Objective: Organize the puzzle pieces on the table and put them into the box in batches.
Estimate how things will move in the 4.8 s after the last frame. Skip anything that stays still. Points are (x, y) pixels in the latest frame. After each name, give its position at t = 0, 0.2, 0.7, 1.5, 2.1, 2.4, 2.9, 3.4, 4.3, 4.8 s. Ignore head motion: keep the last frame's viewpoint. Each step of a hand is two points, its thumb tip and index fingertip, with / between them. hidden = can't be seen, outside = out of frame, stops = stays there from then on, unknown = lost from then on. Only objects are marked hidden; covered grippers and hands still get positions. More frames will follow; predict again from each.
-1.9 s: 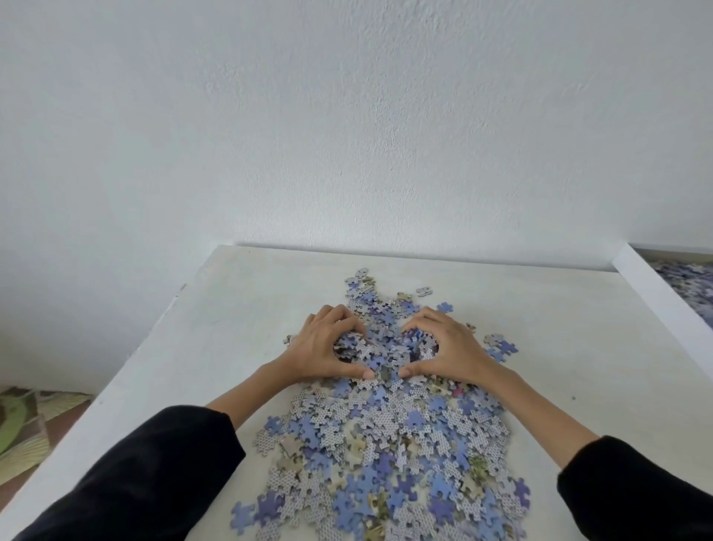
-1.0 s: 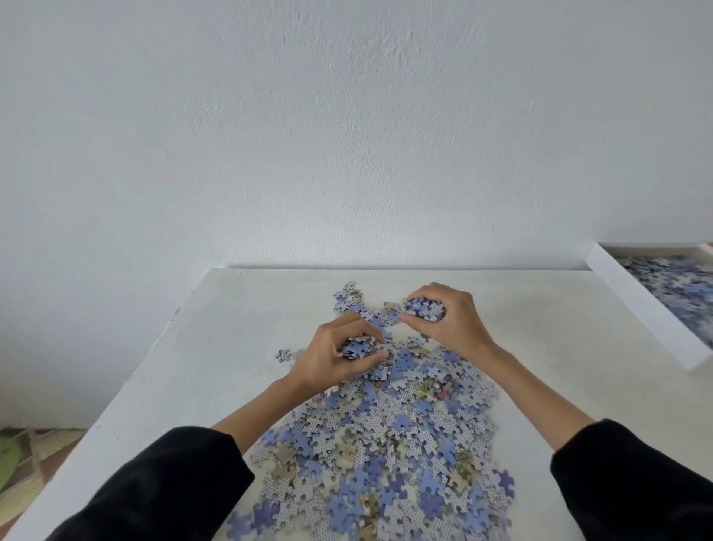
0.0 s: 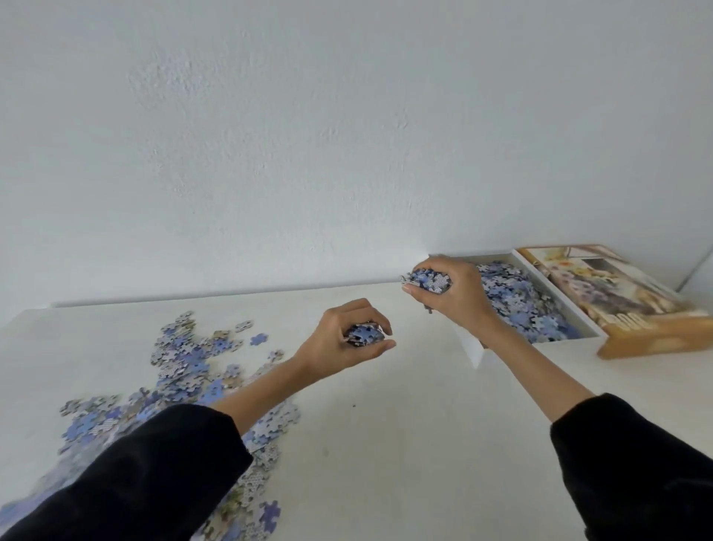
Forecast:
handful of puzzle pieces: (363, 334) (432, 320) (503, 304) hidden hidden hidden hidden hidden hidden hidden
handful of puzzle pieces: (428, 281) (486, 270) (510, 269) hidden hidden hidden hidden hidden hidden hidden
left hand: (393, 340)/(387, 331) (458, 327)/(450, 320) (525, 315)/(518, 305) (507, 312)/(510, 296) (514, 330)/(505, 299) (511, 311)/(503, 282) (487, 273)/(480, 255) (502, 272)/(504, 259) (510, 313)/(511, 301) (501, 319)/(512, 306)
right hand: (405, 286)/(412, 277) (465, 276)/(471, 263) (494, 272)/(495, 261) (521, 278)/(506, 276) (521, 274)/(512, 286) (530, 269)/(518, 274) (525, 270)/(514, 280) (532, 267)/(522, 269) (527, 297)/(518, 287) (538, 295)/(530, 282)

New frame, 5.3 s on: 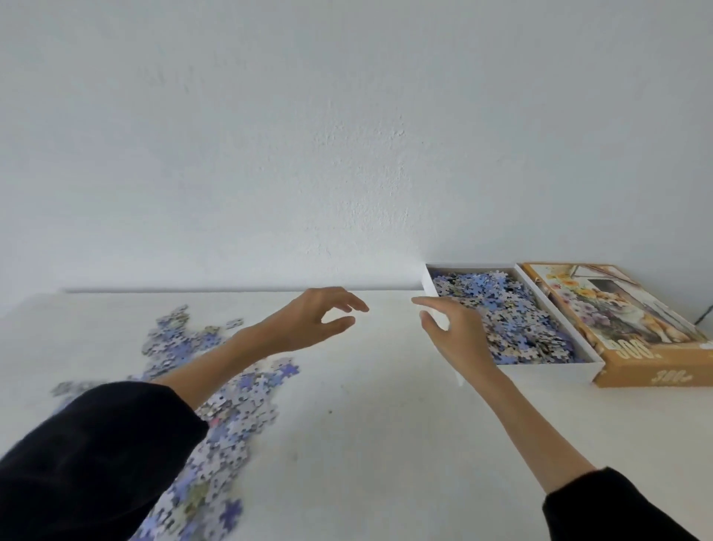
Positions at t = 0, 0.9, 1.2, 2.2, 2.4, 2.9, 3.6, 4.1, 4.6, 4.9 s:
pile of loose puzzle pieces: (212, 415) (212, 415) (212, 415) (183, 474) (176, 471) (159, 470) (140, 455) (143, 447) (149, 427) (146, 428)
left hand: (355, 316)/(368, 307) (78, 399)/(114, 368) (114, 330)/(136, 317) (119, 357)/(158, 338) (74, 390)/(119, 356) (11, 479)/(76, 385) outside/(48, 447) outside/(61, 456) outside/(52, 443) outside/(69, 425)
right hand: (424, 311)/(413, 298) (214, 387)/(221, 362) (223, 337)/(232, 321) (199, 362)/(194, 340) (207, 378)/(224, 353) (180, 411)/(212, 373) outside/(144, 462) outside/(83, 476) outside/(144, 443) outside/(166, 420)

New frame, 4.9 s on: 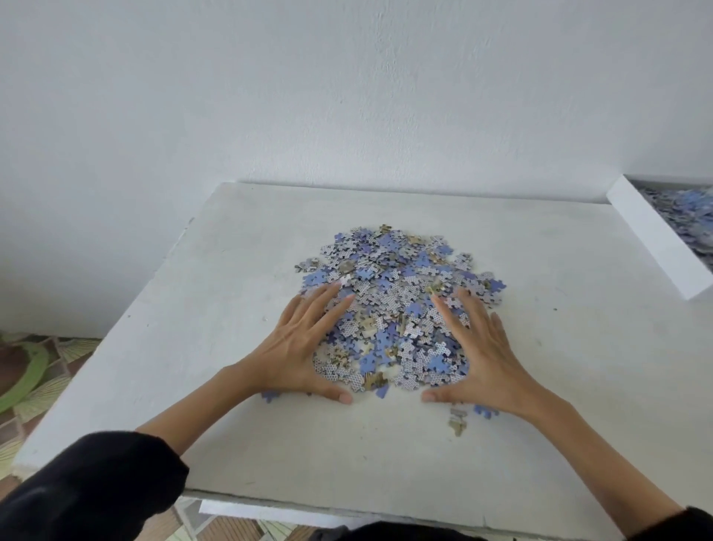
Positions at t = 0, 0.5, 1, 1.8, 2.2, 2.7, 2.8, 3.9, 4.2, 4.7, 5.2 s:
pile of loose puzzle pieces: (390, 303) (391, 275) stops
handful of puzzle pieces: hidden (351, 351) (354, 351) (352, 347) (350, 342) (353, 315) (357, 313) (568, 244) (667, 225) outside hidden
handful of puzzle pieces: hidden (429, 348) (433, 326) (439, 322) (440, 320) (461, 290) (466, 282) (685, 218) outside outside hidden
left hand: (353, 396)/(353, 291) (371, 382)/(376, 319) (372, 382)/(376, 301) (374, 382)/(367, 327) (374, 354)/(368, 331) (386, 321)/(386, 308) (390, 317)/(395, 304) (598, 248)/(605, 246) (694, 232)/(703, 229) outside outside
right hand: (424, 400)/(437, 296) (411, 367)/(408, 325) (416, 332)/(412, 317) (418, 323)/(416, 309) (418, 318)/(417, 308) (436, 290)/(436, 274) (440, 281)/(441, 266) (653, 220)/(658, 205) outside outside outside

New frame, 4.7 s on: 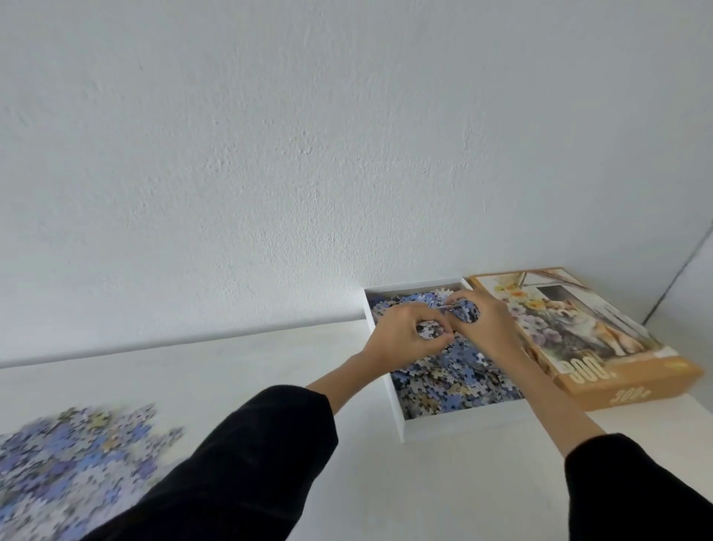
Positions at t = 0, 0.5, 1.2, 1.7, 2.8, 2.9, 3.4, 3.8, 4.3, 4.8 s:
pile of loose puzzle pieces: (72, 474) (72, 474) (72, 474) (72, 474) (72, 474) (72, 474) outside outside (52, 491) (52, 491)
handful of puzzle pieces: hidden hidden hidden hidden hidden hidden hidden hidden (76, 481) (59, 459)
left hand: (452, 334)/(450, 329) (442, 354)/(433, 344) (434, 369)/(437, 334) (373, 370)/(384, 346) outside outside outside/(28, 427) outside/(18, 446) outside/(8, 485) outside
right hand: (443, 316)/(444, 305) (453, 312)/(447, 309) (467, 316)/(451, 307) (426, 316)/(413, 301) (71, 466)/(107, 409) (59, 470)/(97, 412) (41, 452)/(50, 438) outside/(8, 470) (41, 511)/(59, 471) (39, 468)/(28, 463)

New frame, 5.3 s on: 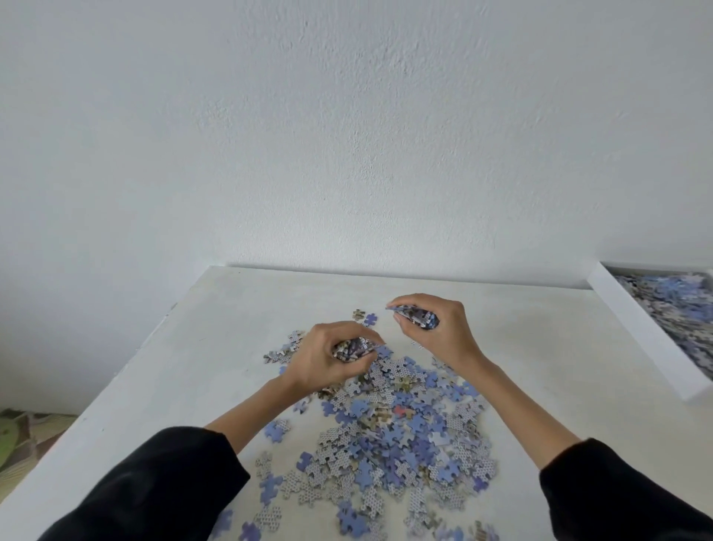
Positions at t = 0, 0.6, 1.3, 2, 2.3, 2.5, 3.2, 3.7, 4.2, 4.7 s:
handful of puzzle pieces: (353, 349) (430, 347) (658, 338) hidden hidden hidden hidden hidden hidden hidden
handful of puzzle pieces: (417, 316) (506, 317) outside hidden hidden hidden hidden hidden hidden hidden
left hand: (378, 352)/(382, 340) (460, 349)/(460, 341) (685, 348)/(692, 340) outside outside/(700, 314) outside/(710, 311) outside (571, 342)/(570, 340) (307, 380)/(292, 346) (307, 343)/(297, 325)
right hand: (397, 316)/(390, 304) (483, 317)/(475, 308) (707, 294)/(700, 282) outside outside/(704, 305) outside outside/(705, 285) (584, 315)/(570, 301) (442, 373)/(437, 346) (440, 350)/(433, 332)

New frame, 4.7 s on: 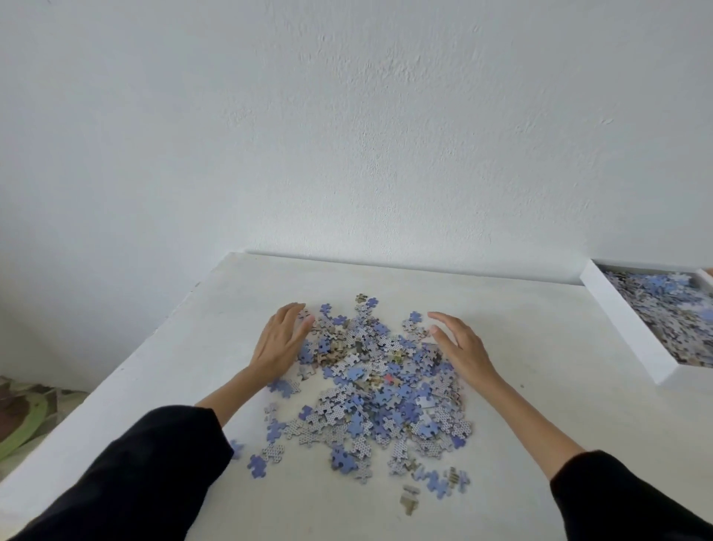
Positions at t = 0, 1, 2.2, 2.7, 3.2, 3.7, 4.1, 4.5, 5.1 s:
pile of loose puzzle pieces: (370, 396) (379, 399) (374, 388) (376, 389) (379, 386) (382, 388) (385, 399) (391, 399) (392, 404)
left hand: (313, 316)/(305, 303) (383, 301)/(388, 287) (285, 391)/(292, 345) (340, 469)/(324, 359) (355, 480)/(338, 362) (371, 452)/(350, 348) (375, 435)/(353, 346) (384, 421)/(359, 330) (386, 409)/(370, 366)
right hand: (431, 327)/(426, 313) (413, 326)/(409, 308) (448, 411)/(451, 368) (375, 504)/(414, 390) (421, 372)/(444, 326) (372, 323)/(373, 302) (390, 380)/(368, 338) (406, 412)/(376, 344) (396, 396)/(376, 354)

